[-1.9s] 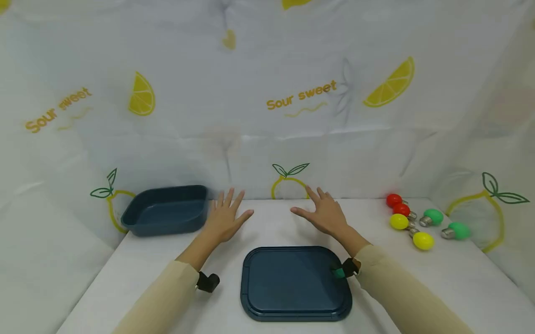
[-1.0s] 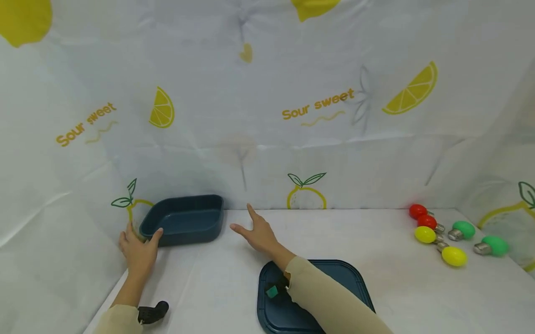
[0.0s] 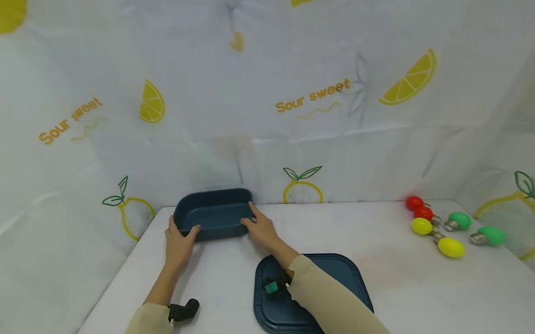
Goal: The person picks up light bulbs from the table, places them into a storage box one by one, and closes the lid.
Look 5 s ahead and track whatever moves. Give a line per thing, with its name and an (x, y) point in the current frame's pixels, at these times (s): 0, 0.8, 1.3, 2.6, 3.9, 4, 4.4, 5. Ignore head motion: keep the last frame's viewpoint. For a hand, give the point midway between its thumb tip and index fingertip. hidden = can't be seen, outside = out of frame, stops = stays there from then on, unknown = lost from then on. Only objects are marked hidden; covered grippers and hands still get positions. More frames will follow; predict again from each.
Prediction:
dark blue storage box: (214, 214) (282, 209) (301, 210) stops
dark blue box lid: (313, 292) (313, 292) (311, 292) (309, 268) stops
left hand: (187, 222) (260, 216) (272, 230) (278, 223) (267, 214) (267, 214) (269, 214) (274, 217)
right hand: (251, 211) (324, 208) (336, 229) (346, 222) (360, 215) (365, 214) (415, 210) (419, 211)

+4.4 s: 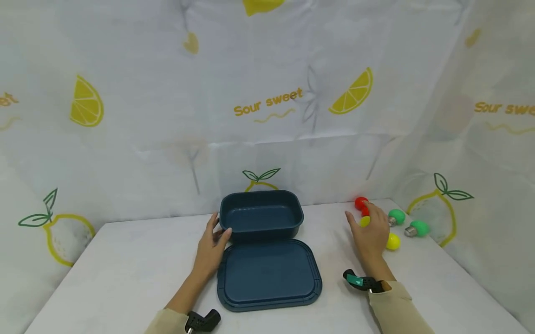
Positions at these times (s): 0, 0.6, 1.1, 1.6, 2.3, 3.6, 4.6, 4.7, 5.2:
yellow light bulb: (365, 222) (365, 222) (354, 223) (350, 223) (346, 222) (339, 221) (311, 189) (305, 187) (283, 192)
left hand: (230, 221) (235, 224) (235, 223) (234, 224) (232, 207) unknown
right hand: (362, 209) (366, 210) (357, 213) (353, 215) (351, 218) (343, 216) (315, 187) (309, 184) (285, 192)

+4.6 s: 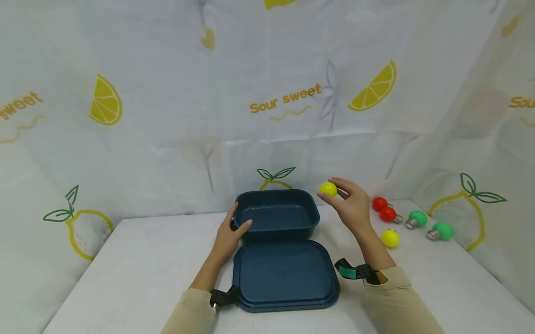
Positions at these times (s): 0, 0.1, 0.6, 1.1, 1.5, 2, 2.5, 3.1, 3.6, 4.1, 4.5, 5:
yellow light bulb: (329, 189) (323, 186) (299, 191) (291, 204) (290, 210) (288, 213) (288, 212) (288, 213) (288, 221) (300, 222) stops
right hand: (333, 187) (327, 184) (300, 191) (292, 205) (291, 210) (290, 213) (290, 213) (290, 214) (289, 212) (314, 206) (341, 210) (377, 219)

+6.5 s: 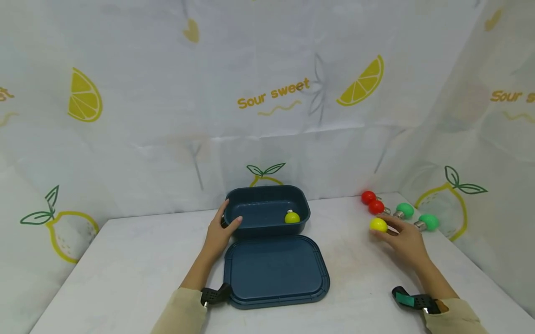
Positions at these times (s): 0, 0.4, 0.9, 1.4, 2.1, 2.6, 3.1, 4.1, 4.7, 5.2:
yellow light bulb: (379, 225) (361, 210) (314, 191) (278, 200) (273, 206) (273, 209) (273, 213) (278, 214) stops
right hand: (382, 225) (364, 209) (319, 190) (282, 199) (275, 207) (275, 211) (275, 213) (319, 191) (389, 201) (427, 212)

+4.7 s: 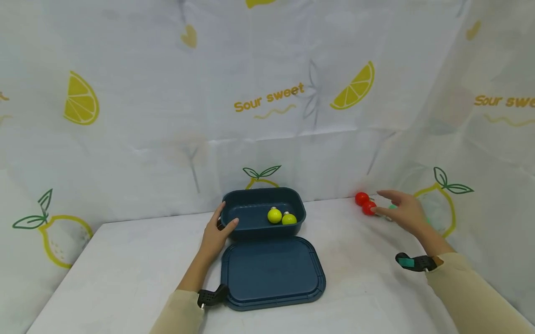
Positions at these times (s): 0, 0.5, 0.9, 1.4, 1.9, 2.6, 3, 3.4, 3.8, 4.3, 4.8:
green light bulb: (418, 222) (418, 222) (418, 222) (412, 226) (400, 227) (396, 210) (376, 192) (343, 176) (312, 169) (292, 180) (285, 194)
right hand: (382, 201) (417, 211) (417, 218) (413, 222) (403, 225) (399, 210) (378, 192) (344, 177) (313, 169) (292, 181) (284, 195)

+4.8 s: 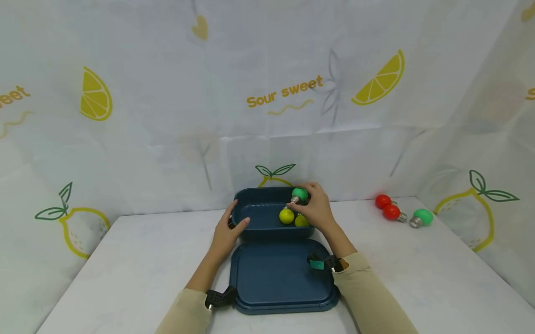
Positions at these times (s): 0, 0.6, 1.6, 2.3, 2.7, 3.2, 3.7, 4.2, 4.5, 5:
green light bulb: (299, 195) (295, 201) (292, 206) (292, 206) (291, 209) (289, 214) stops
right hand: (298, 195) (293, 202) (292, 207) (291, 208) (292, 208) (294, 202) (338, 192) (378, 190) (387, 194) (396, 208)

